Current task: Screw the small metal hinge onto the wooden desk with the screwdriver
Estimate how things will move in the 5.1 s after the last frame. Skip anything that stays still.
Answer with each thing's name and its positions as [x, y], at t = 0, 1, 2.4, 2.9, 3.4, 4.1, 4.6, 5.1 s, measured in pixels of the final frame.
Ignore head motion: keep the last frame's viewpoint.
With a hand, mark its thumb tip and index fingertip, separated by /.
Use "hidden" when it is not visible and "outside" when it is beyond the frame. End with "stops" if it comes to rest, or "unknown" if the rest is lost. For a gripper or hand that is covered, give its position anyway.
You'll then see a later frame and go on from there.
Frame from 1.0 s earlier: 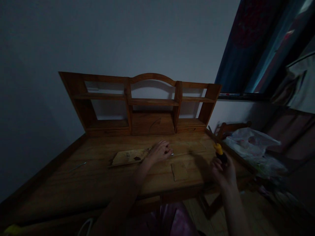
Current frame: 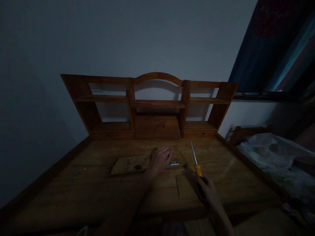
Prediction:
yellow and black screwdriver: [204, 169] [198, 171] [198, 171] [201, 170] [202, 169] [201, 169] [204, 172] [192, 179]
left hand: [172, 153]/[171, 156] [168, 150]/[163, 158] [169, 149]/[164, 159] [169, 178]/[170, 171] [170, 177]/[171, 168] [170, 172]/[172, 171] unknown

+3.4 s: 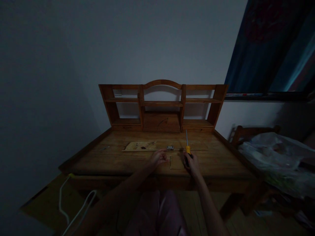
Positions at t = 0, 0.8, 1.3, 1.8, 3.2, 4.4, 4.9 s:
yellow and black screwdriver: [188, 149] [188, 149] [190, 152] [182, 158] [177, 152] [180, 148] [179, 147]
small square wooden piece: [176, 162] [176, 162] [176, 162] [174, 163] [170, 157] stops
right hand: [184, 151]/[186, 157] [184, 152]/[185, 156] [181, 156]/[185, 154] [177, 168]/[182, 159] [172, 160]/[177, 155] [172, 154]/[177, 155] unknown

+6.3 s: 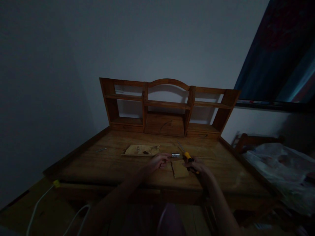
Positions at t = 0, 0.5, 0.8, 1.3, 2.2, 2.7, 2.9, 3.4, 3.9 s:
yellow and black screwdriver: [187, 155] [186, 152] [185, 151] [185, 152] [194, 154] [207, 167] stops
small square wooden piece: [180, 169] [178, 165] stops
left hand: [168, 160]/[172, 156] [168, 160]/[172, 156] [172, 165]/[171, 155] [177, 172]/[173, 156] [176, 171]/[174, 158] unknown
right hand: [185, 164]/[188, 165] [182, 160]/[185, 161] [182, 160]/[184, 160] [181, 160]/[183, 160] [190, 158]/[192, 156] [211, 170]/[207, 164] [205, 163]/[203, 161] [181, 159]/[182, 164] [181, 160]/[181, 162]

